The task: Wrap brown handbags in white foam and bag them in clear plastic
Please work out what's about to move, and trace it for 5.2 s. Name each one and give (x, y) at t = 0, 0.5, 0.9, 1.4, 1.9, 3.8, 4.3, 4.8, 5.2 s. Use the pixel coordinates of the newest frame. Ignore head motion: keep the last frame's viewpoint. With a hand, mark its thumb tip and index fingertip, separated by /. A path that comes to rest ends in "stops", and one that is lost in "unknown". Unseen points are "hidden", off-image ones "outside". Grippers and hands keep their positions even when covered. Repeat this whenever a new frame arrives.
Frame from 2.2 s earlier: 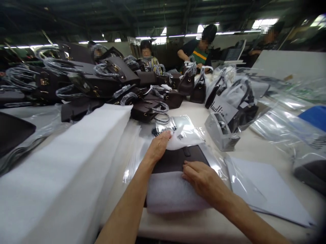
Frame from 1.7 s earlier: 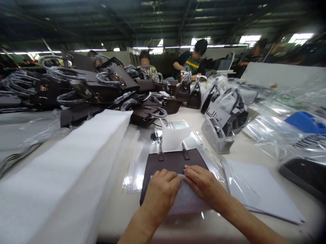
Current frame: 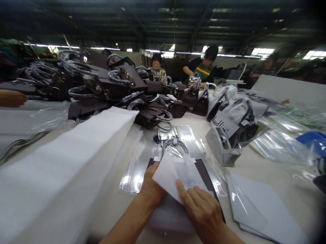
brown handbag: (181, 190) (183, 187) (181, 187) (185, 188) (188, 187) hidden hidden (178, 180) (175, 188)
white foam sheet: (177, 184) (177, 180) (179, 182) (182, 181) (185, 180) hidden hidden (178, 179) (176, 185)
piece of clear tape: hidden hidden hidden hidden hidden hidden (240, 159) (234, 163) (243, 176)
left hand: (171, 171)/(170, 173) (206, 197)/(209, 179) (211, 219)/(208, 185) (201, 193)/(208, 189) (202, 189)/(209, 187) unknown
right hand: (187, 194)/(177, 182) (184, 201)/(177, 200) (224, 199)/(218, 185) (219, 194)/(214, 188) (214, 185)/(212, 186) unknown

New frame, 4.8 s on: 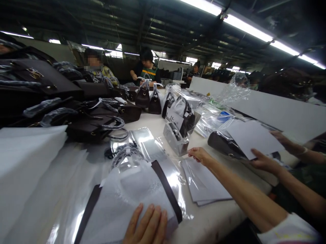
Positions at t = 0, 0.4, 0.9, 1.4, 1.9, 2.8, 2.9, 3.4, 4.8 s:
brown handbag: (130, 203) (127, 216) (127, 222) (124, 222) (124, 228) (127, 222) (127, 223) (133, 223) (123, 224)
white foam sheet: (130, 202) (127, 212) (125, 218) (124, 217) (123, 223) (120, 222) (120, 220) (124, 226) (122, 220)
piece of clear tape: (186, 152) (187, 168) (159, 220) (161, 222) (164, 237) hidden hidden hidden hidden
left hand: (164, 233)/(167, 216) (164, 235)/(167, 220) (153, 239)/(157, 228) (158, 236)/(158, 220) (160, 234)/(163, 212) (162, 243)/(166, 231) outside outside/(80, 239) (90, 228)/(89, 231)
right hand: (188, 150)/(188, 152) (189, 167)/(191, 170) (161, 217)/(166, 225) (159, 214)/(166, 233) (164, 235)/(172, 227) outside/(151, 190) (151, 242)/(147, 191) outside/(110, 236) outside

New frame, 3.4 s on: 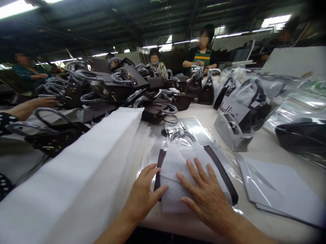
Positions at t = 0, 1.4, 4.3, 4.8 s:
brown handbag: (191, 178) (186, 173) (189, 167) (174, 178)
white foam sheet: (184, 176) (186, 170) (189, 167) (175, 178)
left hand: (162, 183)/(160, 170) (163, 168)/(163, 169) (170, 191)/(172, 185) (163, 197)/(165, 189)
right hand: (184, 195)/(177, 176) (174, 178)/(164, 172) (249, 144)/(248, 147) (246, 144)/(248, 146)

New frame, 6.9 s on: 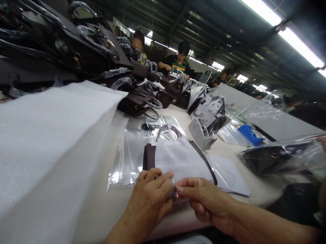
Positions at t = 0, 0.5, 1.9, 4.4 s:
brown handbag: (176, 166) (182, 168) (186, 164) (194, 152)
white foam sheet: (178, 163) (183, 167) (185, 163) (195, 140)
piece of clear tape: (174, 187) (177, 201) hidden hidden
left hand: (171, 194)/(172, 189) (171, 196)/(176, 183) (162, 146)/(159, 150) (187, 156)/(171, 146)
right hand: (176, 188)/(178, 191) (178, 193)/(188, 195) (185, 128)/(182, 136) (211, 144)/(198, 136)

